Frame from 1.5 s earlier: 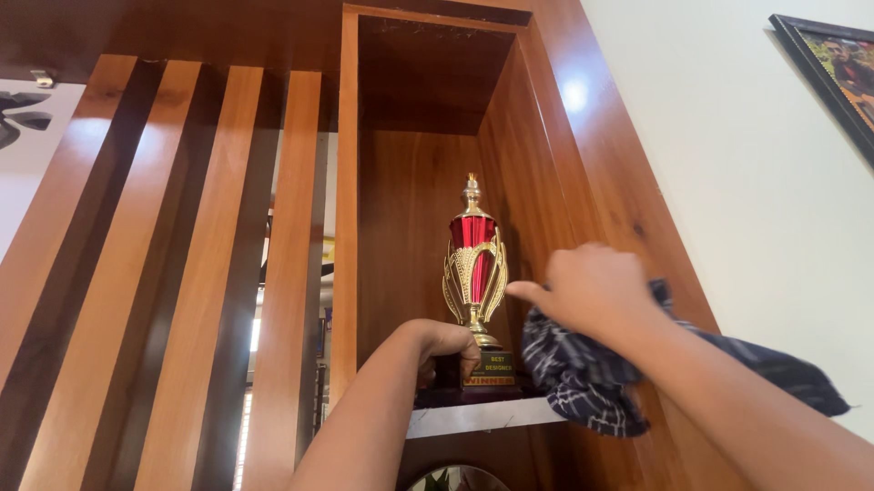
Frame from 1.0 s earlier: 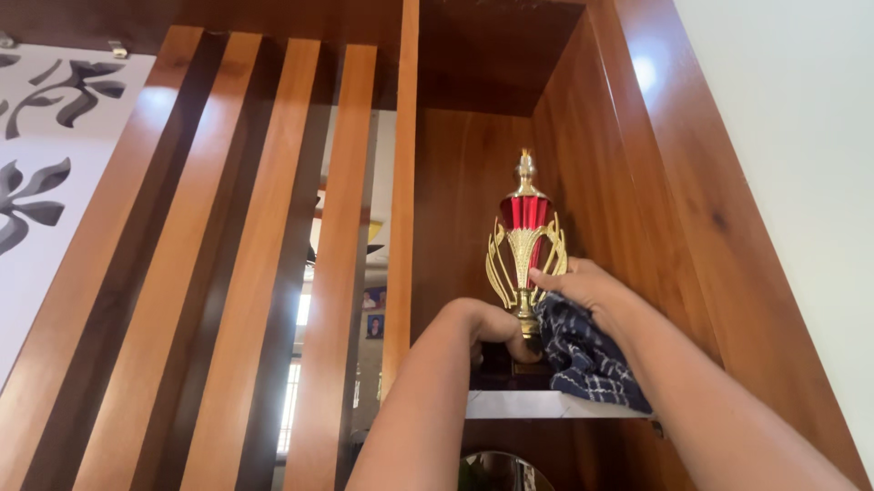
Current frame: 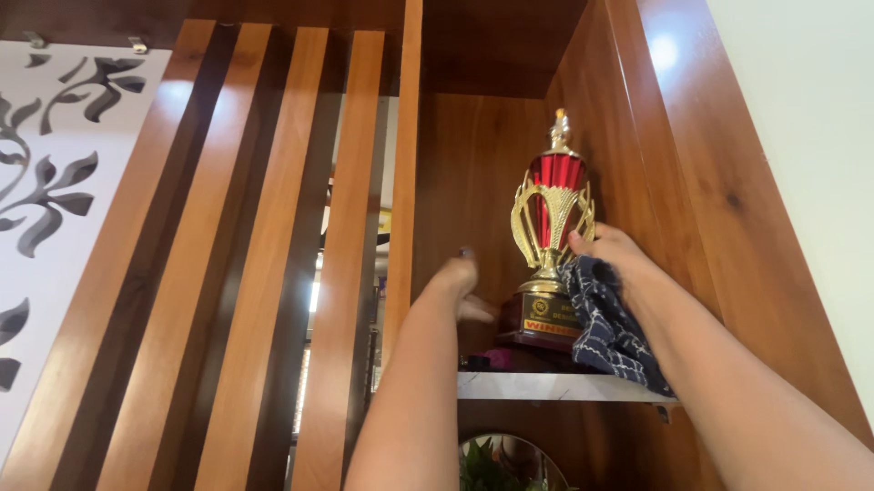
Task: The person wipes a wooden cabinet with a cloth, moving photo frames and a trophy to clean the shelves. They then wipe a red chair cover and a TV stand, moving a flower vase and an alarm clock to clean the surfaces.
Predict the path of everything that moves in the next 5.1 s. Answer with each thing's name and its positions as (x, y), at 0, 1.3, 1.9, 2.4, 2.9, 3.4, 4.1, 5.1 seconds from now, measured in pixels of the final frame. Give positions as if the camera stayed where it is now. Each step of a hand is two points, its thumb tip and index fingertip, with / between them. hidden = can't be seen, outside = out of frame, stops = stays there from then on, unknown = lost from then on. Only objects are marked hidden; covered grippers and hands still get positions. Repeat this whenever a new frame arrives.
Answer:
navy checked cloth: (608, 327) (604, 340) (569, 335) (566, 340) (564, 338) (570, 333) (592, 319) (650, 332)
red and gold trophy: (553, 232) (531, 253) (504, 263) (507, 264) stops
flat black square object: hidden hidden hidden (484, 274) (487, 259) hidden hidden (426, 329)
left hand: (501, 266)/(502, 290) (451, 294)/(446, 280) (448, 285)/(444, 276) (450, 238)/(454, 236) (444, 240)/(450, 236) (456, 255)/(457, 253) (482, 307)/(473, 289) (507, 333)/(502, 318)
right hand: (570, 234)/(563, 236) (551, 244)/(551, 243) (525, 266)/(531, 256) (527, 274)/(532, 267) (551, 256)/(560, 258) (578, 240)/(585, 240) (591, 211)/(587, 205) (667, 203)/(665, 203)

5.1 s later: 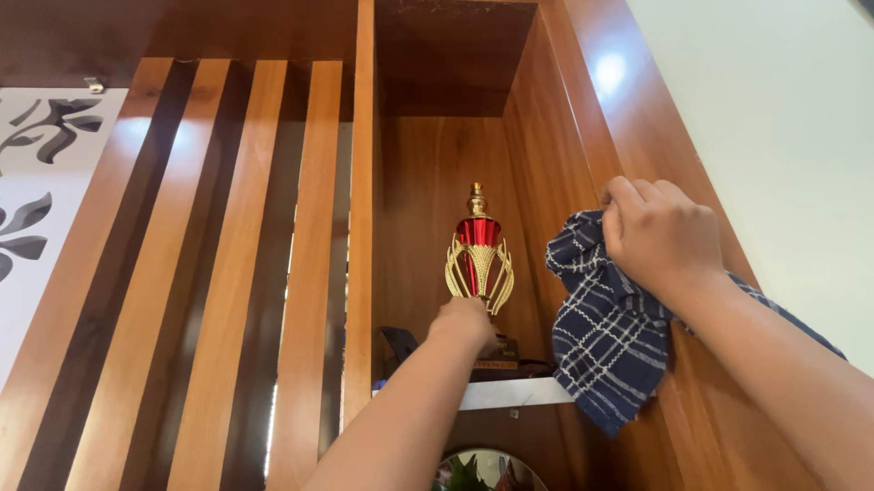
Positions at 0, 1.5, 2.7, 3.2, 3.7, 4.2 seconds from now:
navy checked cloth: (610, 327) outside outside hidden hidden hidden
right hand: (614, 203)/(613, 203) outside unknown

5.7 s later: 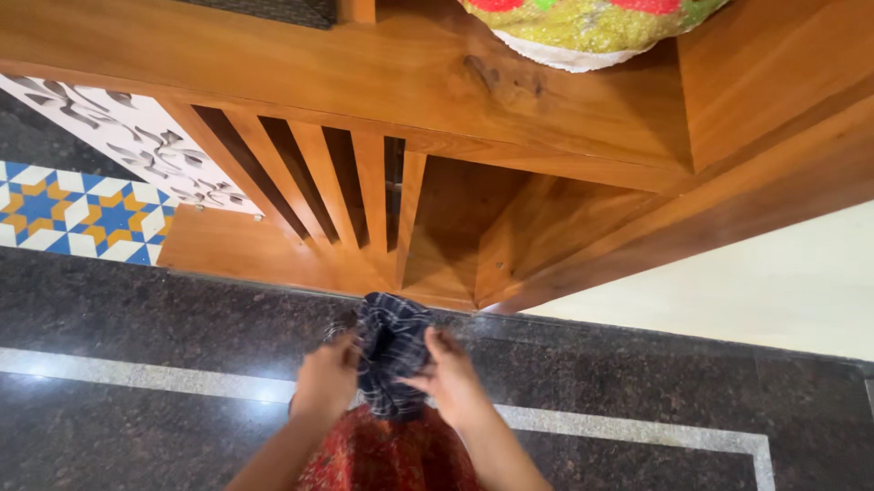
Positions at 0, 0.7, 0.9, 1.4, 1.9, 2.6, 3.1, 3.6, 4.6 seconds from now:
navy checked cloth: (392, 355) (421, 343) (426, 349) (438, 356) (437, 311) (449, 277) (458, 283) (430, 279) (417, 308)
left hand: (358, 351)/(362, 334) outside/(267, 487) outside/(274, 479) (291, 440)/(305, 433) (378, 330)/(385, 325) (405, 301)/(406, 298) (418, 296)/(430, 285) (409, 312)/(409, 312) (387, 317)/(386, 316)
right hand: (431, 328)/(420, 330) (434, 347)/(442, 344) (441, 358)/(447, 354) (459, 362)/(459, 364) (469, 298)/(465, 297) (438, 279)/(455, 267) (449, 252)/(459, 241) (412, 249)/(414, 240) (444, 321)/(423, 308)

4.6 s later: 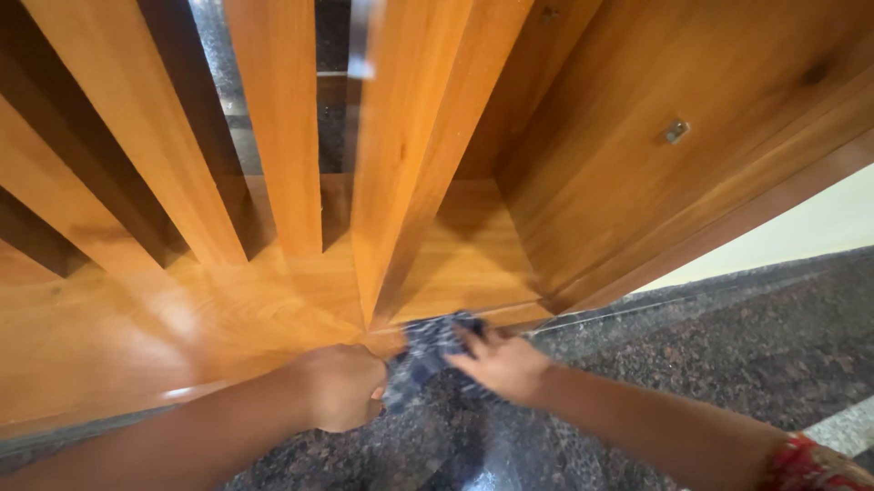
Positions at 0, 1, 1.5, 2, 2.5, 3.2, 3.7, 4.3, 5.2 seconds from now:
navy checked cloth: (430, 355) (253, 414) (461, 356) (241, 353) (252, 349) (311, 296) (357, 274) (389, 257) (330, 298)
left hand: (371, 405)/(366, 406) outside (268, 477)/(258, 476) (206, 371)/(206, 362) (250, 343)/(265, 319) (219, 318)/(229, 307) (207, 306)/(220, 297) (187, 279)/(194, 265) (117, 333)/(129, 319)
right hand: (509, 361)/(445, 350) (310, 385)/(269, 383) (504, 346)/(470, 347) (272, 391)/(264, 371) (244, 365)/(271, 313) (339, 188)/(341, 182) (346, 172)/(336, 176) (342, 111)/(333, 118) (288, 286)/(321, 268)

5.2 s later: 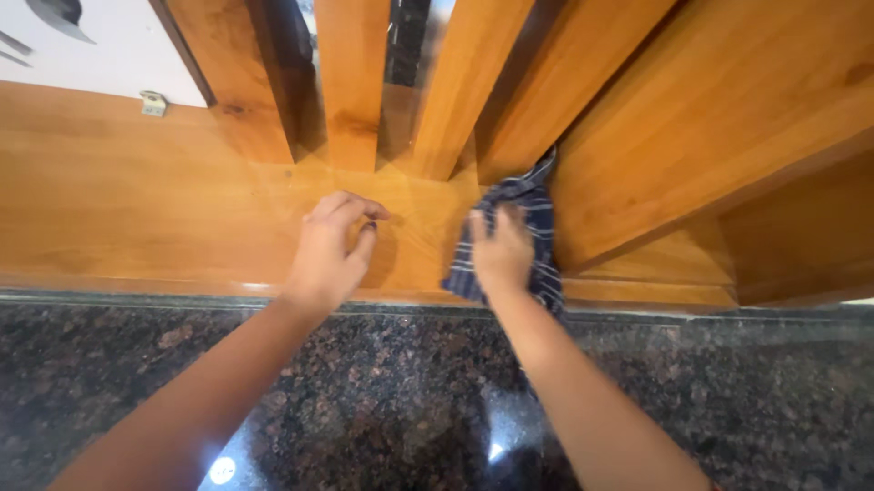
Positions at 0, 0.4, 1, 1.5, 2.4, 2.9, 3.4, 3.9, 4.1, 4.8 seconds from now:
navy checked cloth: (512, 239) (428, 290) (448, 305) (415, 286) (460, 218) (461, 204) (456, 224) (471, 264) (507, 263) (302, 343)
left hand: (368, 230)/(380, 219) (330, 226)/(345, 206) (403, 273)/(408, 224) (406, 268)/(402, 245) (406, 236)/(409, 233) (377, 217)/(401, 254) (345, 207)/(373, 242) (388, 241)/(402, 270) (398, 253)/(407, 277) (237, 213)/(216, 177)
right hand: (477, 219)/(504, 206) (350, 279)/(345, 254) (504, 271)/(485, 255) (444, 306)/(479, 239) (473, 152)/(483, 119) (455, 50)/(430, 47) (469, 81)/(451, 81) (485, 227)/(467, 215) (485, 234)/(506, 207) (296, 296)/(295, 246)

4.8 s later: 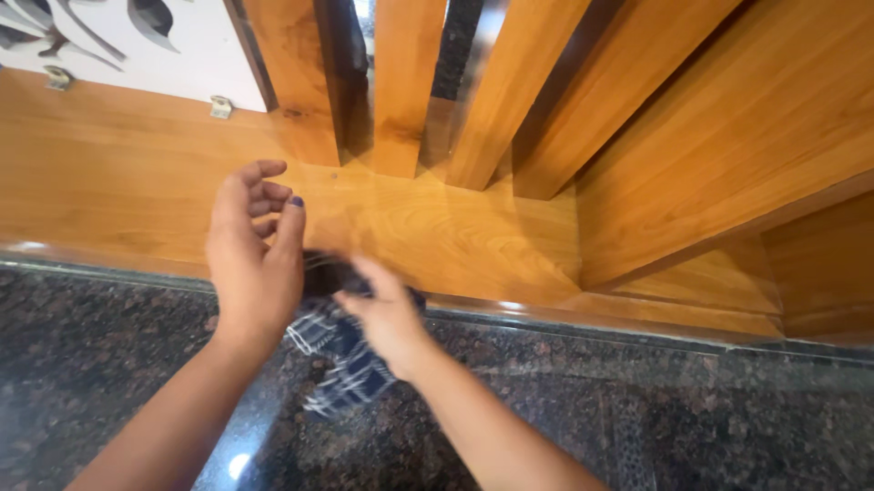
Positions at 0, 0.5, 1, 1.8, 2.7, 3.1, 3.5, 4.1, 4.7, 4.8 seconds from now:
navy checked cloth: (341, 334) (452, 231) (415, 210) (446, 230) (390, 238) (384, 242) (437, 256) (360, 282) (328, 230) (326, 223)
left hand: (298, 205)/(282, 171) (455, 253)/(404, 184) (466, 167)/(455, 119) (459, 54)/(466, 59) (461, 40)/(454, 43) (453, 67)/(445, 74) (449, 125)/(444, 117) (418, 268)/(429, 218) (307, 171)/(268, 143) (310, 150)/(287, 137)
right hand: (339, 289)/(342, 243) (479, 232)/(482, 210) (480, 203)/(480, 185) (478, 204)/(474, 200) (483, 208)/(474, 216) (491, 203)/(477, 212) (495, 206)/(479, 214) (491, 213)/(477, 219) (473, 208)/(460, 218) (459, 206)/(447, 216)

